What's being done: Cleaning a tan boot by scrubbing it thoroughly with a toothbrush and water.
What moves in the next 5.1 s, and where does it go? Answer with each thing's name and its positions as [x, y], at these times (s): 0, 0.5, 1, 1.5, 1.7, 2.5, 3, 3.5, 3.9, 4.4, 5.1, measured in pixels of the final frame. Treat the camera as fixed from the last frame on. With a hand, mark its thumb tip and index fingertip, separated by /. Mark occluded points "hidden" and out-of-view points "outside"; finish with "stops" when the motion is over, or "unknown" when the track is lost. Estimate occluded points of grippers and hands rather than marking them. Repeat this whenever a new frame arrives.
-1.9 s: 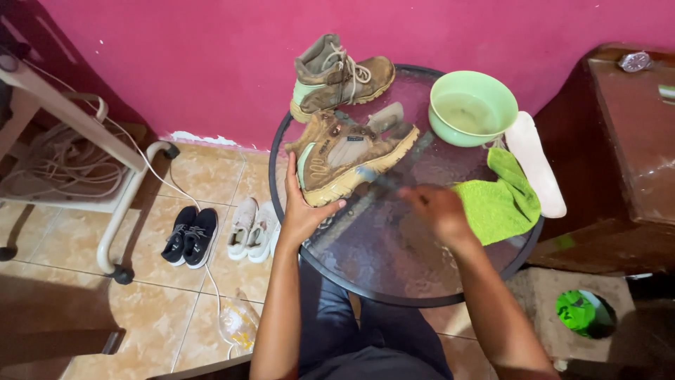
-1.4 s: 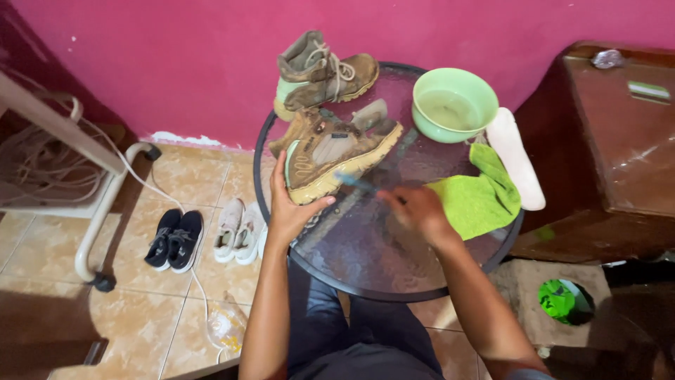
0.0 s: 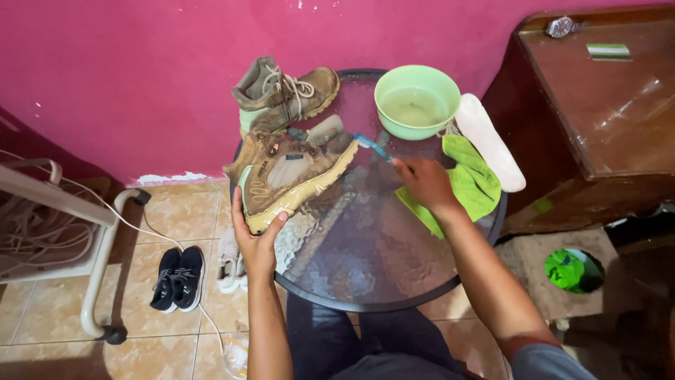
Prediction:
blue toothbrush: [383, 154] [377, 159] [370, 157] [377, 155] [361, 176] [377, 162] [368, 173] [364, 173] [373, 165] [383, 154] [368, 173]
right hand: [390, 162]/[404, 181] [387, 168]/[397, 180] [379, 172]/[392, 186] [388, 167]/[398, 180] [374, 185]/[390, 196] [386, 172]/[398, 183] [384, 181]/[392, 188] [376, 182]/[389, 192] [385, 176]/[398, 189] [390, 165]/[405, 183] [383, 184]/[397, 194]

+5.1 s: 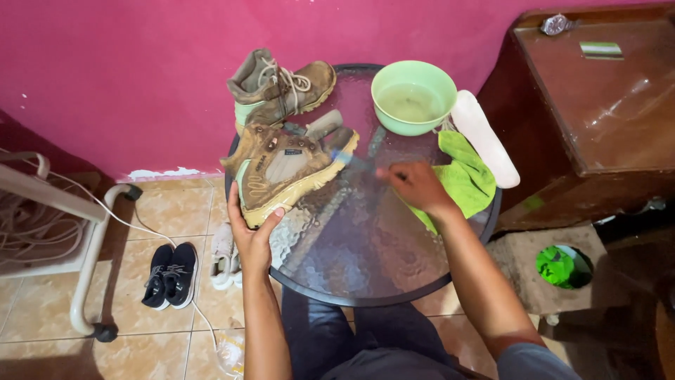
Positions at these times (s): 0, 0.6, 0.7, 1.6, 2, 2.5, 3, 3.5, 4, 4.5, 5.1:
tan boot without laces: [287, 169] [289, 170] [289, 170] [289, 171] [291, 171] [304, 172] [306, 173] stops
blue toothbrush: [365, 166] [373, 155] [370, 157] [354, 178] [367, 157] [354, 191] [373, 166] [365, 165] [335, 184] [342, 176] [350, 175]
left hand: [281, 212]/[231, 185] [284, 214]/[232, 184] [284, 215]/[232, 185] [285, 216]/[232, 186] [286, 216]/[232, 184] [300, 222]/[231, 179] [311, 224]/[243, 180] [305, 220]/[242, 181] [306, 219]/[243, 179] [306, 222]/[243, 182] [310, 225]/[248, 180]
right hand: [380, 176]/[394, 186] [383, 168]/[394, 182] [382, 168]/[390, 180] [367, 182]/[381, 193] [378, 168]/[393, 179] [368, 194]/[385, 201] [385, 176]/[398, 190] [378, 175]/[392, 184] [354, 187]/[369, 194] [355, 184]/[371, 192] [361, 179]/[378, 190]

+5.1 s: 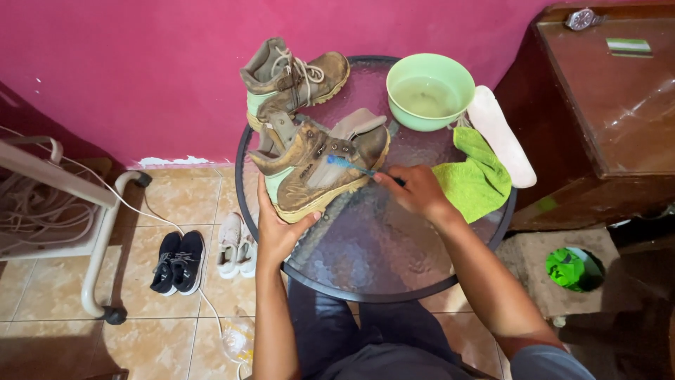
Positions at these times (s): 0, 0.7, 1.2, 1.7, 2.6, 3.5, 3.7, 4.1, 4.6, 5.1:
blue toothbrush: [363, 171] [366, 158] [358, 177] [372, 157] [378, 153] [376, 158] [374, 163] [374, 168] [355, 167] [355, 148]
right hand: [373, 176]/[390, 188] [382, 169]/[393, 179] [373, 184]/[385, 191] [381, 170]/[395, 180] [388, 166]/[404, 182] [387, 168]/[404, 181] [390, 172]/[405, 186] [389, 176]/[411, 191] [365, 176]/[382, 186] [369, 156]/[383, 159]

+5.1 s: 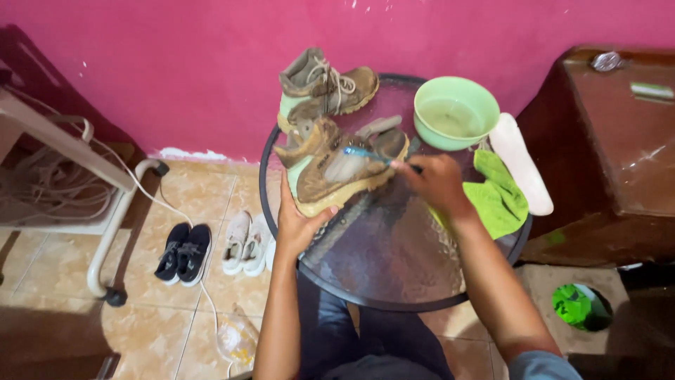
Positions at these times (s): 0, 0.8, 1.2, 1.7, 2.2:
blue toothbrush: [380, 158] [361, 171] [375, 168] [387, 162] [371, 183]
right hand: [393, 167]/[405, 171] [377, 178]/[387, 184] [388, 178]/[400, 184] [406, 170]/[424, 182] [387, 186]/[395, 198]

